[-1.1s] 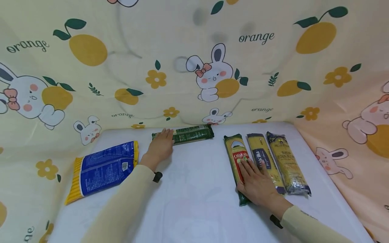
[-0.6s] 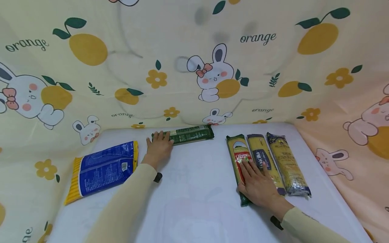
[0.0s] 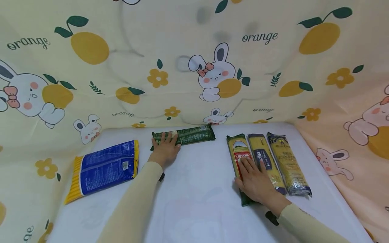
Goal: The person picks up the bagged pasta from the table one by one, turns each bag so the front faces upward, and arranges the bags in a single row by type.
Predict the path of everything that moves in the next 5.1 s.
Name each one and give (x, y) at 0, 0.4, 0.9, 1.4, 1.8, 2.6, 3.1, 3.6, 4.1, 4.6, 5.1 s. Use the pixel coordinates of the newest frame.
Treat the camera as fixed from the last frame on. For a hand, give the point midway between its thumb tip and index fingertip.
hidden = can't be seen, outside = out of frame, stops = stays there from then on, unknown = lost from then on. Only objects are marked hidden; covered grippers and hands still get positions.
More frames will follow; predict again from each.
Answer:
green Olivoila spaghetti bag: (184, 136) (189, 149) (188, 162) (193, 179) (193, 181) (194, 182) (196, 175) (207, 155) (208, 159) stops
left hand: (183, 139) (185, 152) (182, 155) (194, 159) (198, 156) (197, 146) (199, 136) (203, 116) (208, 123) stops
right hand: (240, 169) (222, 157) (211, 174) (202, 203) (202, 200) (213, 206) (213, 204) (218, 189) (216, 193) (213, 192) (210, 190)

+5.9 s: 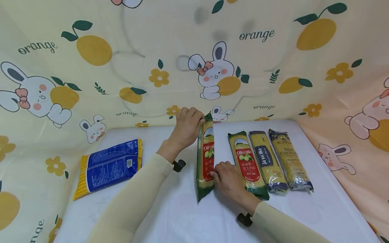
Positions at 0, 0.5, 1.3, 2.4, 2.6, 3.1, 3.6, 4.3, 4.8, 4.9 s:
green Olivoila spaghetti bag: (206, 155) (206, 156) (205, 157) (210, 163) (213, 163) (217, 165) (219, 166) stops
left hand: (207, 120) (194, 123) (196, 123) (198, 129) (200, 129) (207, 130) (210, 138) (222, 158) (195, 151) (180, 147)
right hand: (217, 174) (220, 175) (220, 176) (224, 177) (226, 177) (229, 177) (228, 173) (221, 172) stops

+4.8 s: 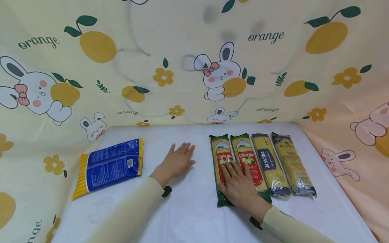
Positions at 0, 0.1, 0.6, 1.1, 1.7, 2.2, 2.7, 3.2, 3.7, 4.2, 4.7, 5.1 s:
blue and yellow orecchiette bag: (110, 165) (110, 165) (111, 165) (130, 162) (183, 178) (178, 178) (175, 176) (176, 177) (178, 176) (181, 172) (190, 162) (189, 162)
left hand: (197, 153) (182, 148) (108, 155) (133, 151) (193, 168) (187, 177) (180, 173) (196, 145) (197, 145) (187, 132) (184, 128) (183, 129)
right hand: (224, 174) (223, 174) (221, 173) (220, 174) (214, 173) (197, 180) (193, 184) (206, 196) (204, 196) (204, 190) (200, 186) (197, 183)

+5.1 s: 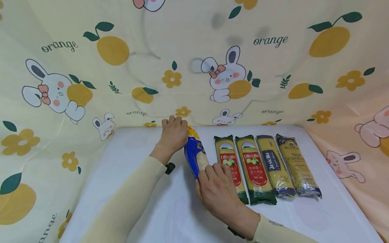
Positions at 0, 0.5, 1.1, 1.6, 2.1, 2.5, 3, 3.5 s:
blue and yellow orecchiette bag: (196, 159) (195, 161) (190, 164) (187, 172) (180, 176) (183, 174) (193, 162) (193, 165)
left hand: (190, 129) (190, 132) (184, 135) (176, 138) (164, 146) (169, 144) (177, 136) (193, 156)
right hand: (204, 179) (200, 179) (187, 185) (206, 181) (203, 187) (209, 182) (216, 173) (210, 168)

